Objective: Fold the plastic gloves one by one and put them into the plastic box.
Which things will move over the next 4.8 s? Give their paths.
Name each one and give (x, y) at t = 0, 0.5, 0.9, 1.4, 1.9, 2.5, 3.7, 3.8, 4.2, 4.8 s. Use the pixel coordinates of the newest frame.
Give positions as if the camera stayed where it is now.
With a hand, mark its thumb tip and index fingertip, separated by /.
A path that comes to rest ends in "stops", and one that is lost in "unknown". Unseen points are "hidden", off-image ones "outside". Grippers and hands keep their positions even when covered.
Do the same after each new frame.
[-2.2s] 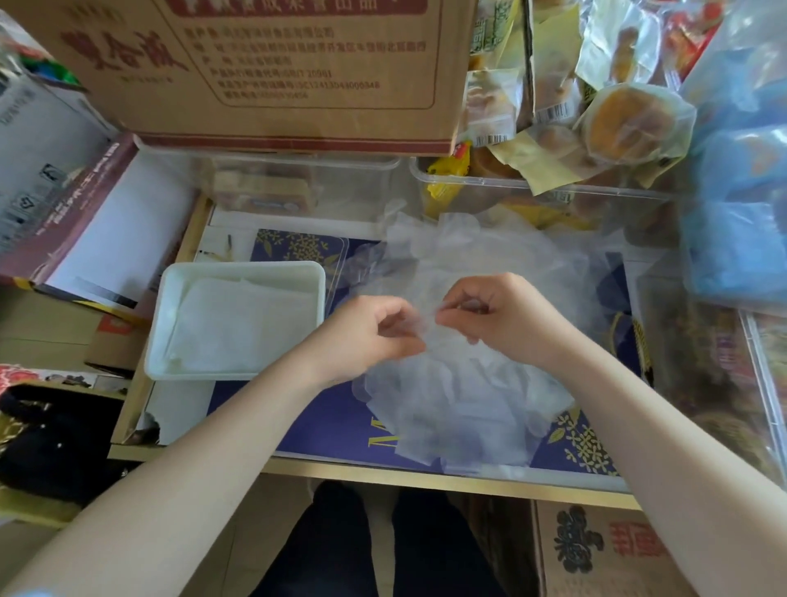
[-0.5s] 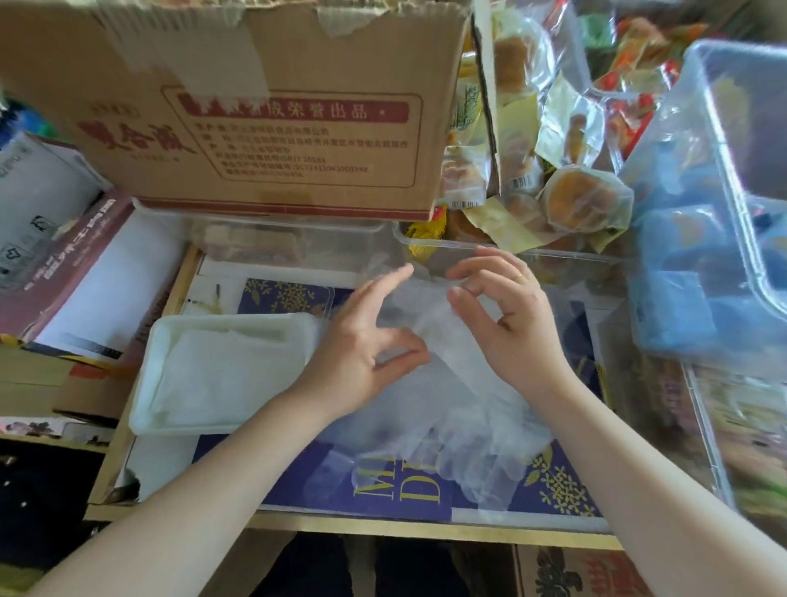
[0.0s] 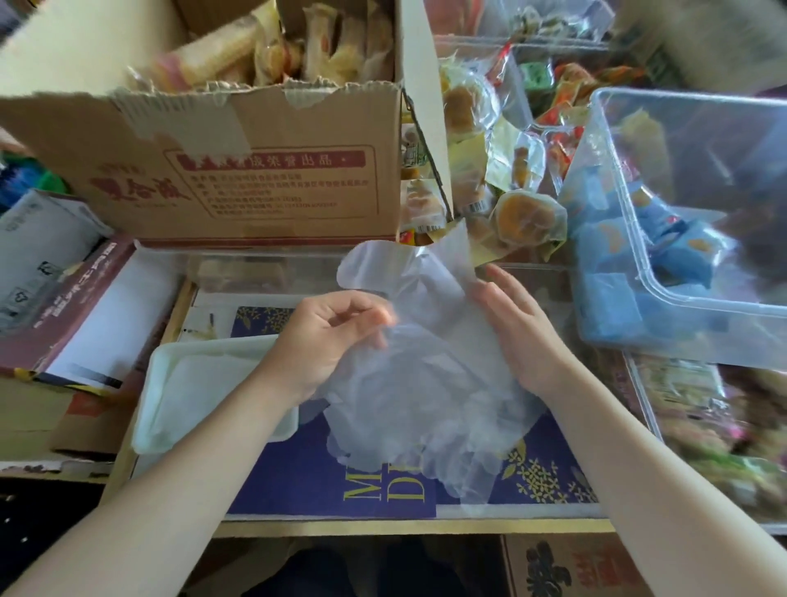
bunch of clear plastic gloves: (387, 388) (379, 418) (374, 401) (377, 312) (428, 384) (432, 380) (431, 399) (427, 404) (429, 401) (382, 372)
clear plastic glove: (443, 308) (450, 313) (495, 324) (543, 379) hidden hidden hidden hidden hidden hidden
left hand: (392, 310)/(399, 320) (388, 318)/(397, 333) (353, 285)/(364, 302) (318, 245)/(328, 252) (419, 273)/(427, 289) (429, 308)/(434, 308) (412, 356)/(415, 343) (402, 371)/(400, 373) (417, 360)/(409, 333) (354, 322)/(362, 318)
right hand: (472, 283)/(476, 262) (444, 267)/(438, 266) (529, 240)/(521, 260) (477, 304)/(499, 329) (438, 292)/(445, 290) (449, 291)/(456, 290) (455, 334)/(476, 354) (455, 331)/(479, 357) (456, 320)/(473, 360) (422, 338)/(423, 347)

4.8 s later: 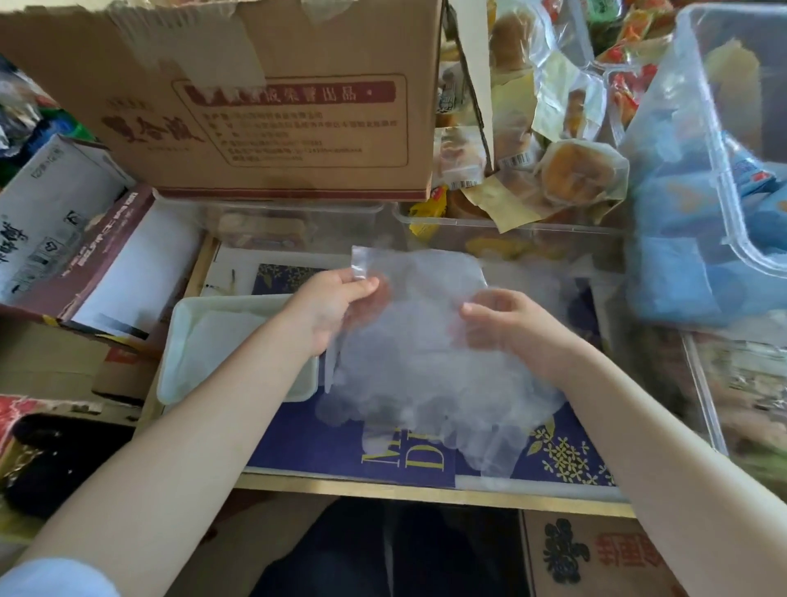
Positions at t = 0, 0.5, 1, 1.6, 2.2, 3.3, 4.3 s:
bunch of clear plastic gloves: (406, 338) (404, 340) (411, 330) (420, 319) (412, 337) (378, 391) (397, 316)
clear plastic glove: hidden hidden hidden hidden hidden (450, 335) (500, 321)
left hand: (377, 283)/(386, 280) (371, 304)/(378, 309) (393, 296)/(393, 295) (393, 266)/(394, 275) (390, 270)/(382, 292) (440, 343)/(445, 353) (375, 237)/(386, 260)
right hand: (451, 304)/(451, 314) (450, 299)/(450, 312) (451, 287)/(457, 321) (461, 303)/(456, 306) (471, 304)/(467, 332) (453, 310)/(462, 315) (553, 282)/(543, 299)

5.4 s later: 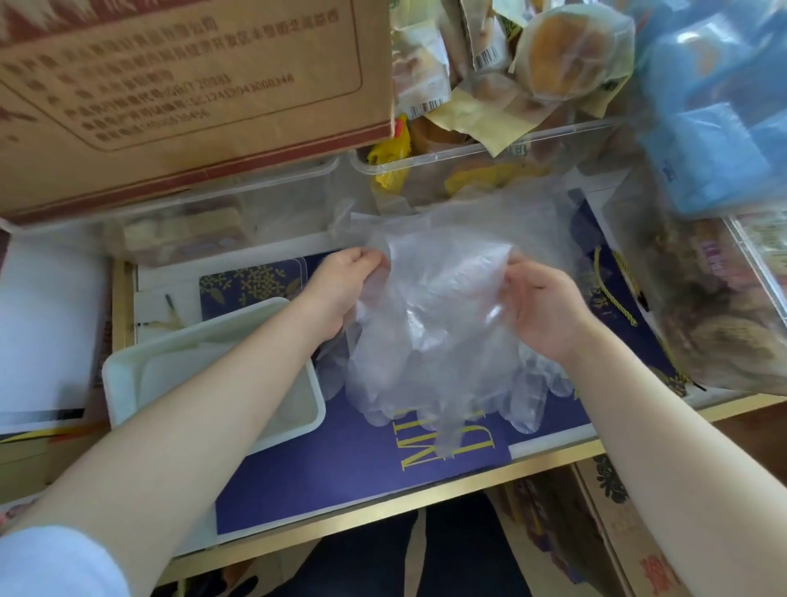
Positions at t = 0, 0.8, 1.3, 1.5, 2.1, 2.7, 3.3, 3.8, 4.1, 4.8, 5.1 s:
bunch of clear plastic gloves: (424, 332) (428, 312) (452, 323) (464, 315) (454, 323) (395, 346) (409, 389) (411, 377) (402, 371) (393, 327) (391, 346)
clear plastic glove: hidden hidden hidden hidden hidden (482, 286) (494, 300) (485, 300) (477, 284) (516, 270) (455, 378)
left hand: (380, 253)/(391, 263) (393, 277)/(405, 269) (388, 303)/(403, 301) (379, 335)/(382, 330) (401, 264)/(413, 267) (332, 263)/(348, 260) (431, 284)/(425, 303) (440, 267)/(441, 277) (429, 269)/(423, 286) (347, 235)/(357, 252) (371, 249)/(385, 266)
right hand: (494, 275)/(494, 279) (476, 269)/(481, 251) (504, 253)/(500, 264) (516, 270)/(505, 259) (486, 340)/(482, 329) (495, 275)/(510, 245) (513, 264)/(514, 267) (497, 307)/(505, 299) (504, 244)/(498, 224) (543, 223)/(517, 217) (443, 280)/(438, 289)

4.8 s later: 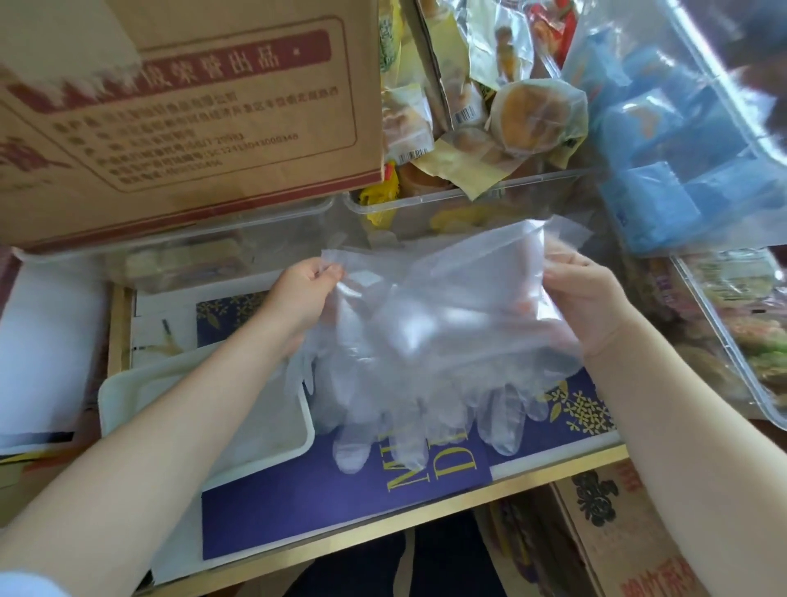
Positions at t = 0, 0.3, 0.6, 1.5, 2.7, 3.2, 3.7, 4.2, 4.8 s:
bunch of clear plastic gloves: (381, 351) (379, 369) (386, 369) (396, 374) (412, 375) (411, 377) (409, 353) (390, 395) (418, 412)
clear plastic glove: (486, 302) (438, 399) hidden hidden hidden hidden hidden hidden hidden
left hand: (340, 266)/(349, 281) (362, 279)/(374, 295) (349, 280)/(364, 289) (369, 281)/(390, 286) (332, 359)/(333, 361) (379, 284)/(389, 292) (334, 291)/(351, 297) (361, 307)/(361, 323) (411, 325)/(415, 328)
right hand: (508, 262)/(486, 257) (427, 308)/(422, 316) (431, 298)/(423, 304) (393, 298)/(397, 289) (408, 283)/(413, 289) (407, 293)/(426, 302) (428, 346)/(428, 332) (469, 322)/(473, 295) (474, 289)/(482, 288)

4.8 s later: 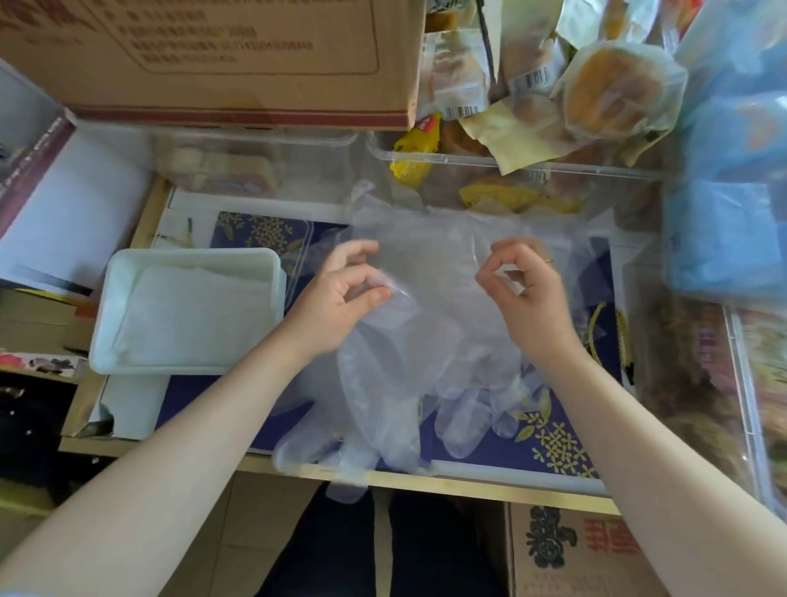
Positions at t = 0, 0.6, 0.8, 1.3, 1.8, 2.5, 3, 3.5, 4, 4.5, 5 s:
bunch of clear plastic gloves: (369, 375) (366, 337) (367, 340) (339, 297) (330, 301) (333, 302) (397, 306) (405, 333) (401, 315) (396, 328) (389, 320)
clear plastic glove: (449, 302) (436, 266) (432, 268) (447, 301) (397, 263) hidden hidden hidden hidden hidden hidden
left hand: (394, 289)/(395, 293) (367, 238)/(375, 241) (377, 250)/(384, 257) (310, 201)/(311, 223) (318, 209)/(331, 212) (315, 216)/(339, 222) (352, 277)/(363, 265) (384, 273)/(379, 276) (371, 252)/(377, 258) (373, 258)/(378, 250) (345, 298)/(346, 301)
right hand: (478, 275)/(484, 275) (551, 232)/(485, 256) (483, 217)/(465, 245) (462, 227)/(468, 263) (322, 263)/(337, 306) (396, 220)/(464, 180) (450, 244)/(446, 255) (454, 276)/(449, 289) (434, 353)/(434, 338) (456, 280)/(440, 290) (424, 273)/(426, 279)

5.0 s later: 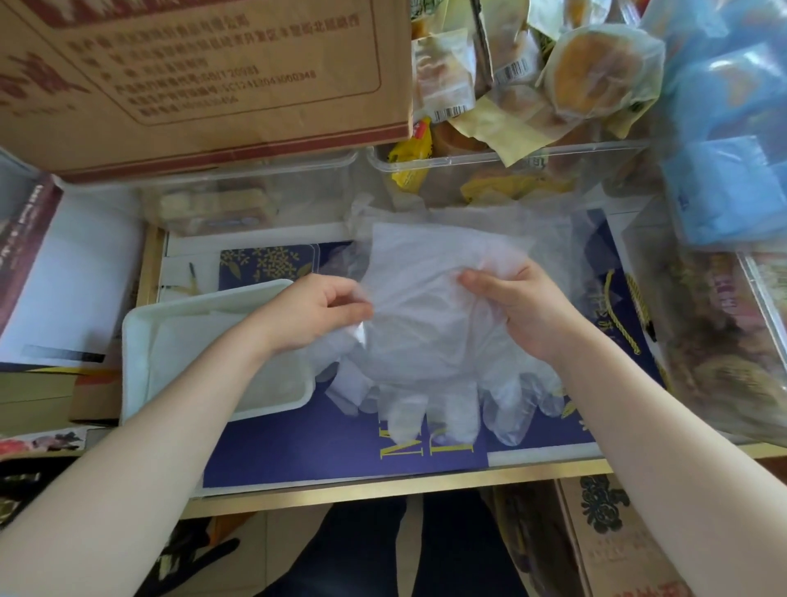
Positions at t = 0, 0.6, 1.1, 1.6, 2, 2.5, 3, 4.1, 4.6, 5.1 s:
bunch of clear plastic gloves: (424, 326) (396, 309) (389, 372) (447, 385) (470, 370) (472, 345) (407, 298) (399, 323) (405, 306) (439, 330)
clear plastic glove: hidden hidden (474, 290) (494, 256) (535, 288) (566, 293) (547, 224) hidden hidden hidden
left hand: (374, 314)/(376, 316) (348, 240)/(350, 260) (394, 289)/(383, 304) (460, 301)/(444, 317) (480, 286)/(475, 297) (477, 262)/(485, 263) (370, 216)/(377, 227) (371, 232)/(372, 260) (371, 247)/(372, 250) (396, 264)/(405, 264)
right hand: (456, 275)/(450, 280) (439, 342)/(441, 323) (499, 293)/(516, 264) (528, 257)/(532, 263) (536, 296)/(533, 296) (578, 269)/(571, 257) (630, 141)/(634, 157) (425, 229)/(425, 239) (444, 256)/(454, 262) (471, 289)/(460, 289)

